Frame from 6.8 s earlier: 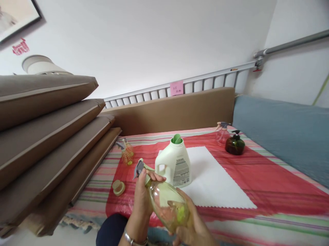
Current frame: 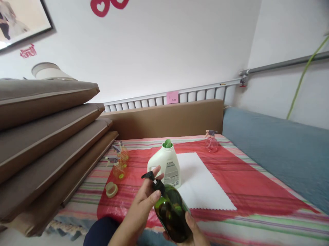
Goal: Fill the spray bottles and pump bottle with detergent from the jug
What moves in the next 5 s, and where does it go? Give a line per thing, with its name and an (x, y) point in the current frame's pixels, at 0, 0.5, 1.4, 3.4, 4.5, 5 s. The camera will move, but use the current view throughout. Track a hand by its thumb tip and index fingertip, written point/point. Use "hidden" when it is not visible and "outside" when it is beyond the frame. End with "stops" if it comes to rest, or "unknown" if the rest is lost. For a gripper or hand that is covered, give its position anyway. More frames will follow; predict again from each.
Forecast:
dark green bottle: (172, 213) (172, 212) (170, 215) hidden (231, 144) (225, 139)
black pump head with tube: (154, 180) (154, 181) (150, 185) (158, 161) (176, 156) (177, 157)
white detergent jug: (165, 166) (165, 166) (165, 166) (173, 167) (190, 164) (191, 164)
left hand: (161, 190)/(160, 173) (164, 194)/(160, 175) (160, 192)/(158, 179) (158, 157)/(162, 153) (179, 155)/(181, 151) (179, 155)/(181, 151)

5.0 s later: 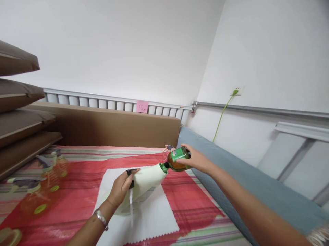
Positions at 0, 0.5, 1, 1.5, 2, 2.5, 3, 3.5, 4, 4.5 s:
dark green bottle: (178, 159) (164, 156) (141, 155) (153, 162) (126, 242) (122, 243) (115, 243) (115, 244) outside outside
black pump head with tube: (131, 178) (126, 180) (115, 183) (91, 193) (59, 194) (75, 204) (94, 209) (95, 208) (93, 208) (91, 212)
white detergent jug: (144, 187) (140, 186) (130, 187) (115, 192) (120, 186) stops
left hand: (134, 176)/(138, 170) (128, 176)/(134, 169) (116, 177)/(124, 171) (93, 186)/(103, 179) (58, 188)/(78, 179) (75, 196)/(95, 189) (95, 204)/(110, 196) (103, 213)/(109, 197) (100, 219)/(107, 203) (91, 231)/(100, 200)
right hand: (177, 159)/(179, 145) (166, 165)/(158, 143) (147, 164)/(132, 154) (157, 157)/(156, 154) (137, 225)/(133, 221) (134, 227)/(128, 222) (130, 227)/(118, 228) (132, 227)/(120, 227) (131, 233)/(113, 236) (130, 235)/(111, 240)

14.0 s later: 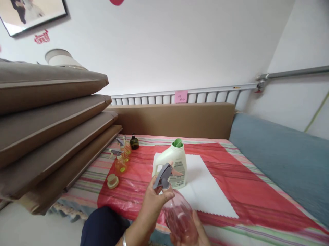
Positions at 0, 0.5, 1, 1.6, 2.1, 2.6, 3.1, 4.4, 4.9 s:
white detergent jug: (172, 165) (172, 165) (172, 165) (172, 165) (172, 165) (171, 166) (178, 166) (195, 168) (196, 168)
clear pink bottle: (179, 217) (181, 217) (180, 218) (182, 221) (187, 222) (201, 217) (235, 192) (245, 146) (225, 144)
grey and pink spray head: (164, 176) (163, 180) (156, 180) (157, 188) (129, 161) (145, 160) (158, 155) (183, 149) (184, 149)
left hand: (174, 192)/(168, 173) (173, 189)/(173, 181) (173, 191)/(171, 186) (171, 184)/(167, 187) (142, 158)/(148, 162) (150, 153)/(158, 153) (165, 153)/(170, 154) (191, 150)/(192, 154) (192, 151)/(193, 156)
right hand: (188, 208)/(177, 207) (189, 208)/(179, 208) (190, 209)/(180, 206) (191, 211)/(182, 207) (196, 216)/(185, 207) (201, 195)/(191, 195) (256, 188)/(238, 184) (244, 146)/(248, 133) (224, 149)/(218, 132)

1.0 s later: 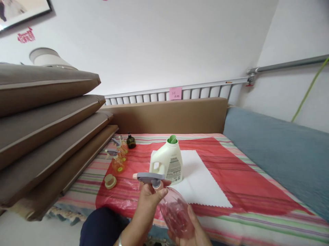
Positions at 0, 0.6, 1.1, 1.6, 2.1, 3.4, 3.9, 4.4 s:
white detergent jug: (168, 161) (168, 161) (168, 161) (167, 164) (174, 163) (191, 163) stops
clear pink bottle: (175, 213) (177, 216) (183, 216) (197, 211) (227, 184) (237, 139) (217, 139) (213, 138)
grey and pink spray head: (151, 178) (151, 186) (123, 161) (141, 159) (154, 153) (178, 146) stops
left hand: (167, 188)/(166, 183) (164, 181)/(161, 184) (136, 157)/(143, 161) (145, 152)/(154, 151) (160, 150)/(166, 152) (186, 147)/(187, 150) (186, 147)/(188, 152) (186, 148)/(188, 153)
right hand: (186, 204)/(176, 202) (186, 206)/(178, 203) (191, 210)/(181, 203) (196, 189)/(188, 190) (247, 178)/(231, 177) (235, 139)/(239, 127) (216, 144)/(210, 127) (215, 144)/(206, 128)

